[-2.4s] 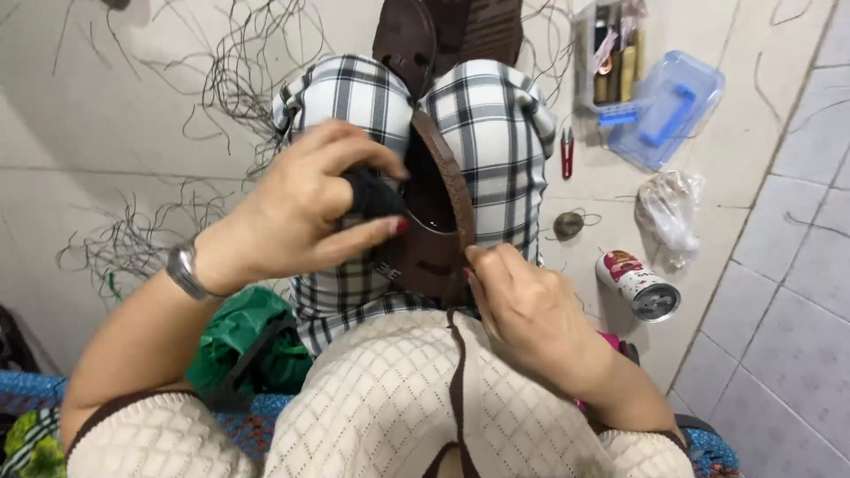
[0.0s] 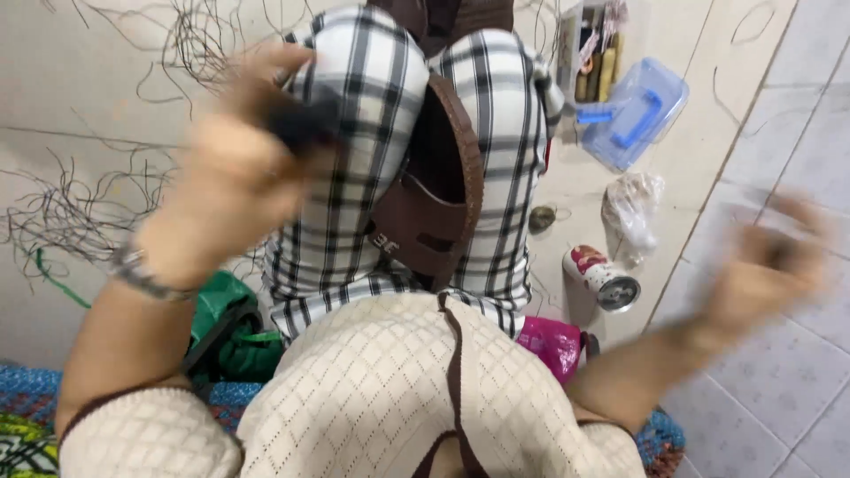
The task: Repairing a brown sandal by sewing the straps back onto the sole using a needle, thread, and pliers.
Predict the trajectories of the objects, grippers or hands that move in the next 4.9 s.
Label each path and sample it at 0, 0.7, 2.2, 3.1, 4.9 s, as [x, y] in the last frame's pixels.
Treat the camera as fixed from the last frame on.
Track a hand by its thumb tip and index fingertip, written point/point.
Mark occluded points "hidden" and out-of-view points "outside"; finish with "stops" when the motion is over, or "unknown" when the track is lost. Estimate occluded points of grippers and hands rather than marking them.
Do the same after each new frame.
wooden-handled sewing awl: [773, 250] [526, 237] [473, 248] [473, 250] hidden
black sewing thread: hidden [469, 212] [429, 195] [450, 210] hidden
left hand: [301, 145]/[300, 140] [433, 136]/[462, 142] [404, 156]/[394, 144] [416, 214]/[406, 212] [171, 60]/[155, 60]
right hand: [668, 206]/[696, 182] [475, 227]/[479, 237] [468, 254]/[482, 227] [463, 258]/[477, 230] unknown

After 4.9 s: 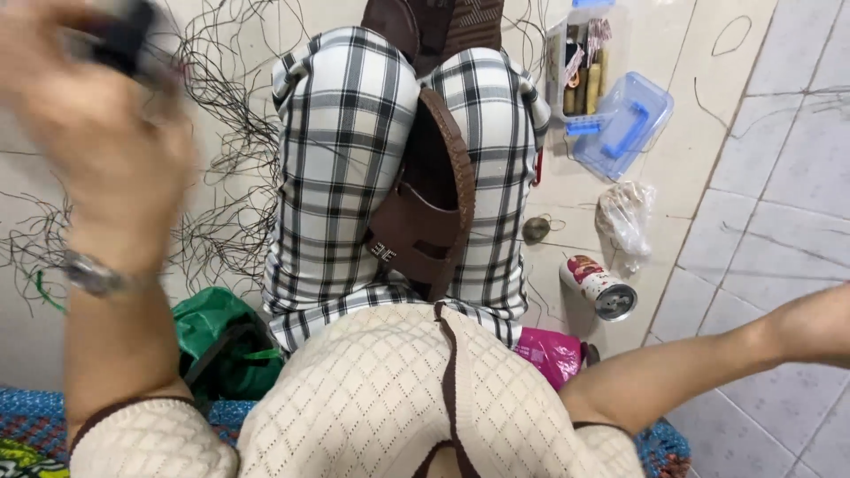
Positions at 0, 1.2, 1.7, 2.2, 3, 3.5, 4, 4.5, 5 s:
wooden-handled sewing awl: hidden [490, 220] [495, 223] [515, 257] [509, 265] [492, 268] [467, 245] [478, 261] [464, 266]
black sewing thread: hidden hidden hidden [409, 202] hidden hidden hidden [424, 213] [435, 225]
left hand: [181, 81]/[165, 81] [411, 270]/[382, 281] [397, 274]/[383, 279] [327, 116]/[286, 78] [470, 189]/[453, 162] [473, 181]/[454, 156] [440, 182]/[436, 142] [365, 221]/[361, 207] [403, 266]/[432, 254]

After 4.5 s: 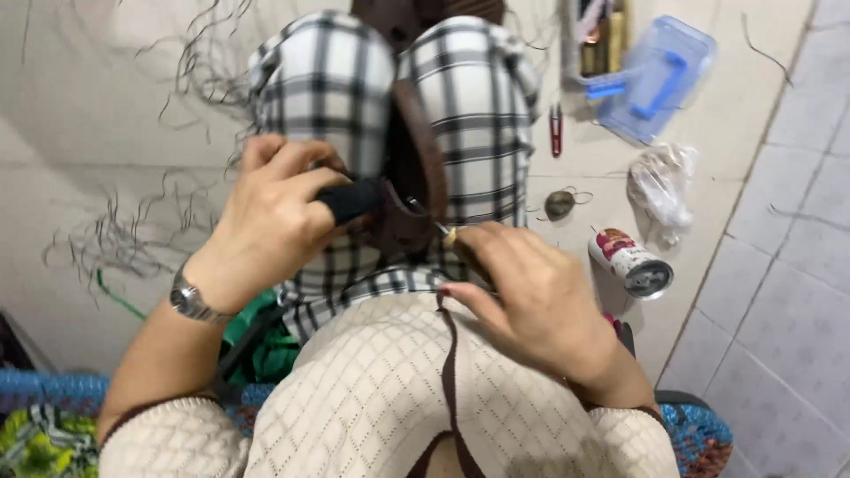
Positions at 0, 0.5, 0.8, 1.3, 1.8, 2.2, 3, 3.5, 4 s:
wooden-handled sewing awl: [465, 250] [460, 253] [464, 255] [538, 290] [534, 304] [492, 248] [505, 264] [546, 228] [557, 201]
black sewing thread: [412, 203] [422, 215] [429, 223] [478, 256] [469, 277] [460, 248] [462, 239] [480, 224] hidden
left hand: [352, 218]/[346, 204] [379, 263]/[407, 249] [398, 215]/[378, 214] [394, 212]/[395, 170] [400, 198]/[392, 195] [391, 209]/[398, 191] [368, 254]/[325, 264] [391, 151]/[389, 185] [134, 171]/[119, 141]
right hand: [458, 270]/[466, 224] [452, 252]/[462, 233] [449, 255]/[462, 234] [531, 308]/[510, 265] [514, 319]/[496, 312] [484, 236]/[483, 217] [474, 244]/[474, 245] [503, 218]/[504, 215] [556, 212]/[557, 197]

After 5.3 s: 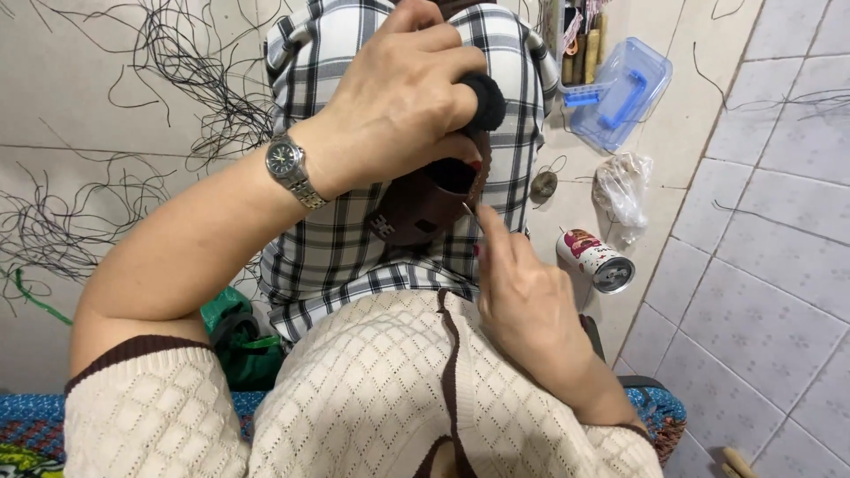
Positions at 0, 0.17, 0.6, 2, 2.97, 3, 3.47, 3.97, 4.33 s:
brown sandal: [430, 186] [428, 184] [433, 159] [433, 159] [433, 159] [433, 159] [433, 159] [433, 159] [419, 184]
wooden-handled sewing awl: [478, 223] [473, 217] [469, 233] [497, 244] [793, 250] [804, 250] [502, 241] [510, 225] [514, 221]
black sewing thread: hidden hidden [446, 196] [462, 226] [460, 223] [460, 223] [459, 222] [366, 150] hidden
left hand: [471, 150]/[456, 118] [470, 145]/[452, 118] [403, 242]/[415, 234] [405, 184]/[421, 163] [249, 132]/[241, 94] [308, 162]/[305, 105] [405, 201]/[410, 214] [230, 55]/[201, 39] [430, 166]/[386, 155]
right hand: [489, 259]/[489, 202] [466, 228]/[475, 203] [450, 231]/[466, 211] [472, 237]/[473, 221] [786, 227]/[812, 202] [786, 227]/[812, 202] [473, 219]/[465, 221] [499, 233]/[477, 196] [505, 231]/[468, 196]

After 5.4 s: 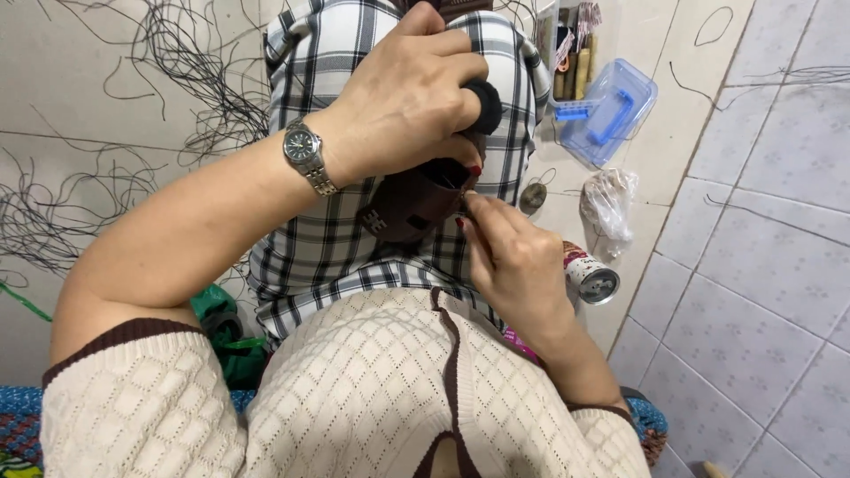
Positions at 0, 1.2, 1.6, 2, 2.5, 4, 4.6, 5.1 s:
brown sandal: [422, 183] [442, 153] [442, 153] [442, 153] [442, 153] [428, 175] [429, 183] [444, 145]
wooden-handled sewing awl: [470, 210] [481, 224] [511, 238] [525, 234] hidden [507, 222] [473, 213] [465, 225]
black sewing thread: hidden [452, 193] [464, 217] [481, 207] [629, 239] hidden hidden [437, 184]
left hand: [474, 155]/[444, 123] [424, 182]/[411, 181] [403, 156]/[425, 131] [411, 177]/[425, 167] [76, 23]/outside [448, 152]/[437, 131] [456, 149]/[443, 122] [413, 218]/[429, 214]
right hand: [474, 227]/[473, 197] [483, 245]/[487, 205] [470, 238]/[481, 209] [521, 232]/[503, 213] [834, 222]/[843, 226] [506, 240]/[470, 185] [470, 232]/[482, 190] [447, 223]/[461, 206]

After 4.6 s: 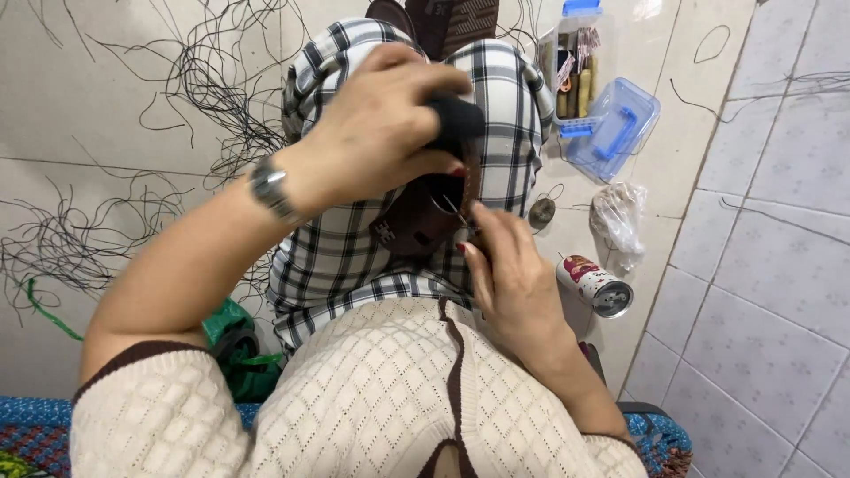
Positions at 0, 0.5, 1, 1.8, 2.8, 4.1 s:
brown sandal: [428, 199] [437, 165] [437, 165] [437, 165] [437, 165] [407, 178]
wooden-handled sewing awl: [471, 228] [465, 239] [535, 271] [506, 243] [791, 260] [455, 195]
black sewing thread: hidden [434, 200] [488, 227] [462, 216] [638, 228] hidden
left hand: [454, 165]/[441, 139] [411, 234]/[427, 230] [415, 204]/[431, 196] [382, 179]/[401, 158] [229, 108]/[231, 99] [394, 240]/[372, 259]
right hand: [470, 247]/[480, 205] [447, 237]/[461, 220] [532, 286]/[524, 241] [475, 246]/[488, 219] [771, 251]/[821, 244] [451, 176]/[467, 112]

